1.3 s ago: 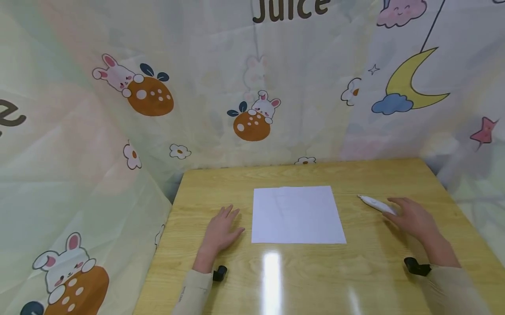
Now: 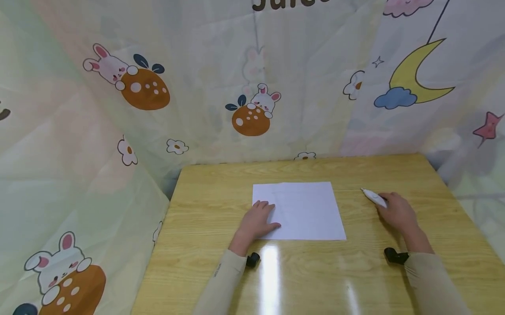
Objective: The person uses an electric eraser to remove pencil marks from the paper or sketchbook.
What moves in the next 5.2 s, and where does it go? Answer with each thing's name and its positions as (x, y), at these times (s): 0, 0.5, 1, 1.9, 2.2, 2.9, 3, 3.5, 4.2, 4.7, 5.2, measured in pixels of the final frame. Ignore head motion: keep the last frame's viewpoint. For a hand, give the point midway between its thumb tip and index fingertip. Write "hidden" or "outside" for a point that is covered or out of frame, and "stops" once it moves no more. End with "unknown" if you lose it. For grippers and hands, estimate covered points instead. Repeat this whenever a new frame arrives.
white electric eraser: (376, 199) (369, 198) (360, 197) (342, 191) (338, 192) (328, 192) (327, 193) (326, 193) (326, 193) stops
right hand: (381, 201) (373, 202) (360, 201) (340, 191) (334, 192) (327, 193) (326, 193) (325, 194) stops

